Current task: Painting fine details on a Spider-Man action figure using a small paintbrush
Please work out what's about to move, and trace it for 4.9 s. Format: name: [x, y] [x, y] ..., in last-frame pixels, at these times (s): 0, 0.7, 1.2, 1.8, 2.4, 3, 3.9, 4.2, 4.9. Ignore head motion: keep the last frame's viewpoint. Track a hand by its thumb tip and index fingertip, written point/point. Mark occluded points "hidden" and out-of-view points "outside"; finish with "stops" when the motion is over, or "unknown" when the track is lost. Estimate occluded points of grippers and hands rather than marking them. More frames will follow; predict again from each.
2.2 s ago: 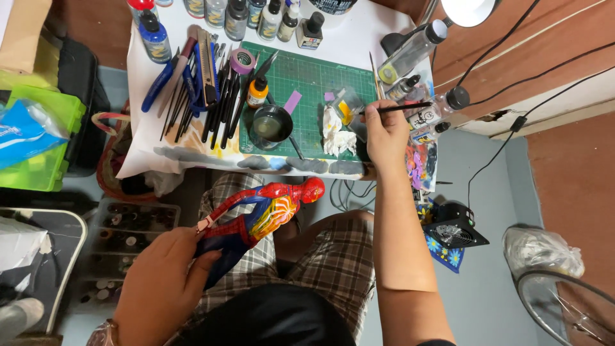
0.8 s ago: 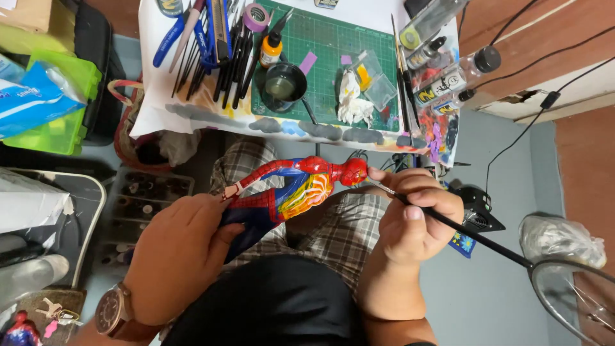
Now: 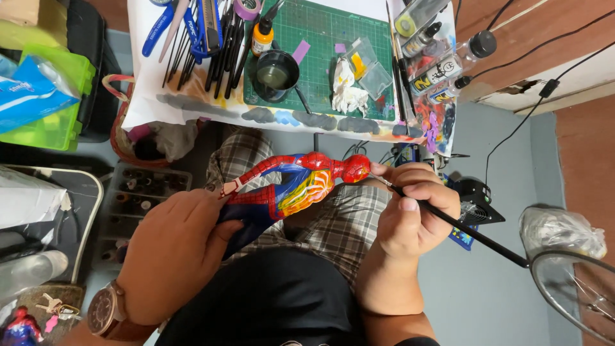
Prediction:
left hand: [237, 224]/[224, 205] [238, 224]/[225, 201] [238, 224]/[226, 205] [239, 225]/[232, 197] [237, 223]/[234, 200] [238, 220]/[240, 201] stops

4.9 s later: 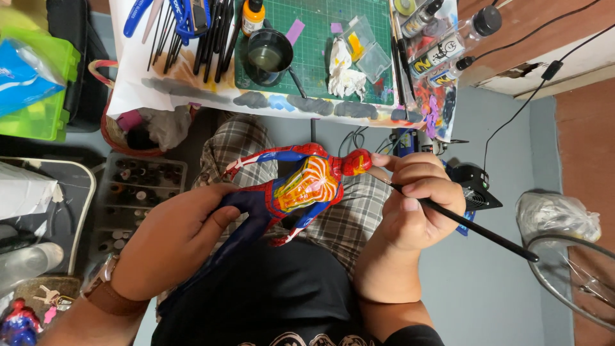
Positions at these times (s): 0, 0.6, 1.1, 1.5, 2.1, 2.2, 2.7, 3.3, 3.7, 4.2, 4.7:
Spider-Man action figure: [276, 197] [276, 196] [274, 194] [274, 190] [239, 166] [237, 164] [249, 155] [252, 157] [259, 154] [286, 165] [328, 191]
fine paintbrush with long black handle: [449, 213] [449, 213] [447, 195] [447, 185] [410, 51] [404, 49] [404, 48] [403, 47] [432, 53] [512, 105] [568, 257]
left hand: [234, 209]/[236, 192] [234, 209]/[237, 192] [238, 192]/[253, 195] [234, 194]/[252, 197] [213, 186]/[226, 161] [214, 186]/[221, 158] [225, 182]/[243, 165] [224, 184]/[250, 167] [229, 183]/[249, 165] [260, 188]/[273, 190] [314, 239]/[313, 218]
right hand: [408, 198]/[409, 192] [406, 197]/[406, 191] [406, 180]/[403, 178] [410, 177]/[411, 172] [391, 48]/[389, 43] [387, 46]/[384, 43] [383, 48]/[380, 45] [384, 49]/[379, 48] [410, 46]/[410, 41] [496, 87]/[493, 83] [529, 234]/[548, 221]

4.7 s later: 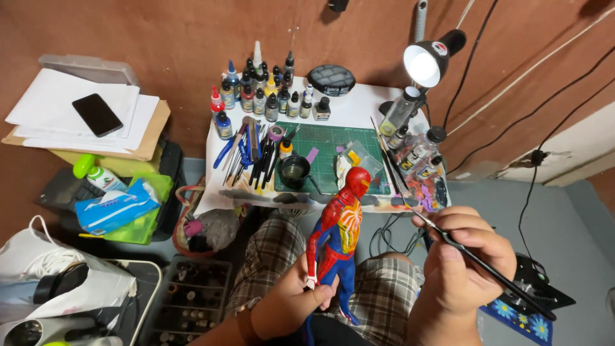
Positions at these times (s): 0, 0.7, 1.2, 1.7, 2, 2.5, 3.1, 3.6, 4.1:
Spider-Man action figure: [338, 252] [341, 258] [347, 268] [354, 276] stops
fine paintbrush with long black handle: [475, 259] [447, 276] [501, 226] [497, 262] [488, 268] [481, 271] [478, 269] [485, 268] [479, 265]
left hand: [331, 290]/[329, 273] [335, 300]/[335, 279] [332, 307]/[337, 286] [341, 314]/[347, 296] [339, 313]/[344, 300] [340, 314]/[348, 296] [339, 314]/[345, 299] [339, 315]/[340, 303] [337, 317]/[341, 301]
right hand: [446, 247]/[458, 239] [417, 248]/[429, 248] [456, 218]/[463, 214] [449, 237]/[455, 233] [443, 239]/[452, 237] [437, 239]/[442, 237] [435, 240]/[439, 237] [440, 237]/[447, 237] [434, 234]/[440, 233]

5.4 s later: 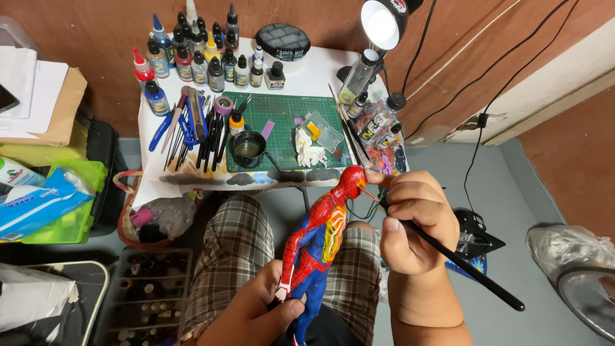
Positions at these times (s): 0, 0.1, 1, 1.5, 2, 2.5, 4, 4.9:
Spider-Man action figure: [315, 261] [315, 262] [314, 262] [315, 262] [315, 262] [315, 263] [313, 268] [256, 237]
fine paintbrush with long black handle: [438, 246] [438, 246] [437, 247] [437, 240] [442, 241] [441, 242] [454, 231] [356, 131]
left hand: [300, 304]/[308, 281] [300, 303]/[309, 280] [300, 304]/[289, 297] [299, 304]/[311, 283] [297, 305]/[311, 276] [297, 304]/[311, 280] [287, 302]/[292, 292] [240, 273]/[248, 257]
right hand: [393, 217]/[395, 214] [391, 217]/[394, 216] [389, 219]/[392, 218] [388, 213]/[393, 211] [391, 216]/[394, 213] [391, 217]/[394, 213] [404, 215]/[408, 212] [338, 128]/[338, 129]

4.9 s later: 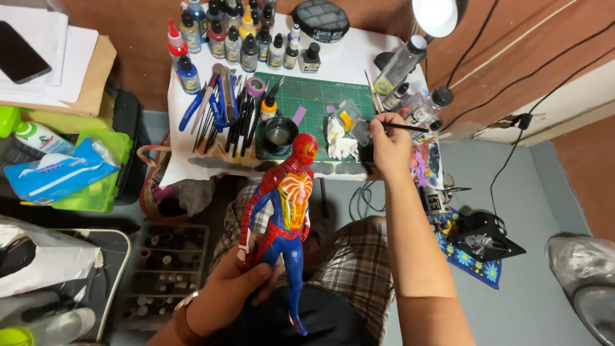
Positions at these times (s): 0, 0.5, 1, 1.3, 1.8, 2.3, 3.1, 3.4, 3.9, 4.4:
Spider-Man action figure: [286, 231] [286, 230] [287, 230] [287, 231] [287, 231] [299, 234] [317, 245] [317, 248] stops
fine paintbrush with long black handle: [396, 125] [386, 122] [385, 120] [385, 120] [388, 121] [441, 196] [457, 240] [460, 213] [447, 240] [443, 242]
left hand: [268, 267]/[276, 250] [269, 265]/[273, 256] [269, 266]/[274, 251] [269, 266]/[273, 254] [270, 266]/[272, 252] [279, 269]/[286, 257] [301, 287]/[307, 267] [302, 288]/[306, 273] stops
right hand: [376, 121]/[375, 121] [366, 122]/[365, 126] [366, 119]/[365, 124] [364, 120]/[363, 124] [368, 118]/[366, 121] [407, 190]/[415, 180] [419, 220]/[424, 214] [425, 201]/[425, 197] [405, 213]/[407, 209] [400, 215]/[399, 212]

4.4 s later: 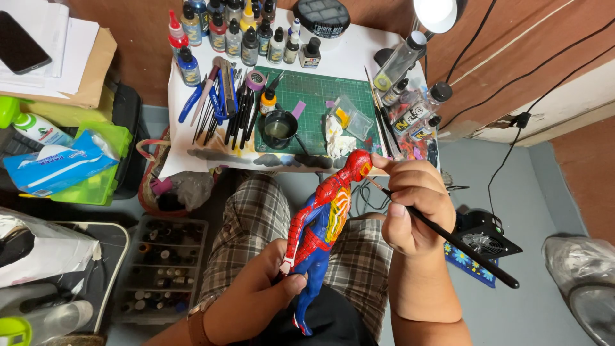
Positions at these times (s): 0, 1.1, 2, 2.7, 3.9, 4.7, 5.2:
fine paintbrush with long black handle: [439, 230] [445, 231] [452, 230] [449, 228] [458, 217] [468, 218] [484, 208]
left hand: [302, 278]/[307, 264] [301, 283]/[309, 255] [303, 283]/[301, 272] [306, 280]/[291, 291] [283, 277]/[271, 269] [282, 278]/[305, 270] [296, 284]/[300, 278]
right hand: [396, 203]/[396, 201] [401, 205]/[399, 203] [407, 207]/[404, 207] [403, 204]/[401, 202] [413, 200]/[406, 197] [420, 202]/[411, 202] [435, 200]/[431, 198]

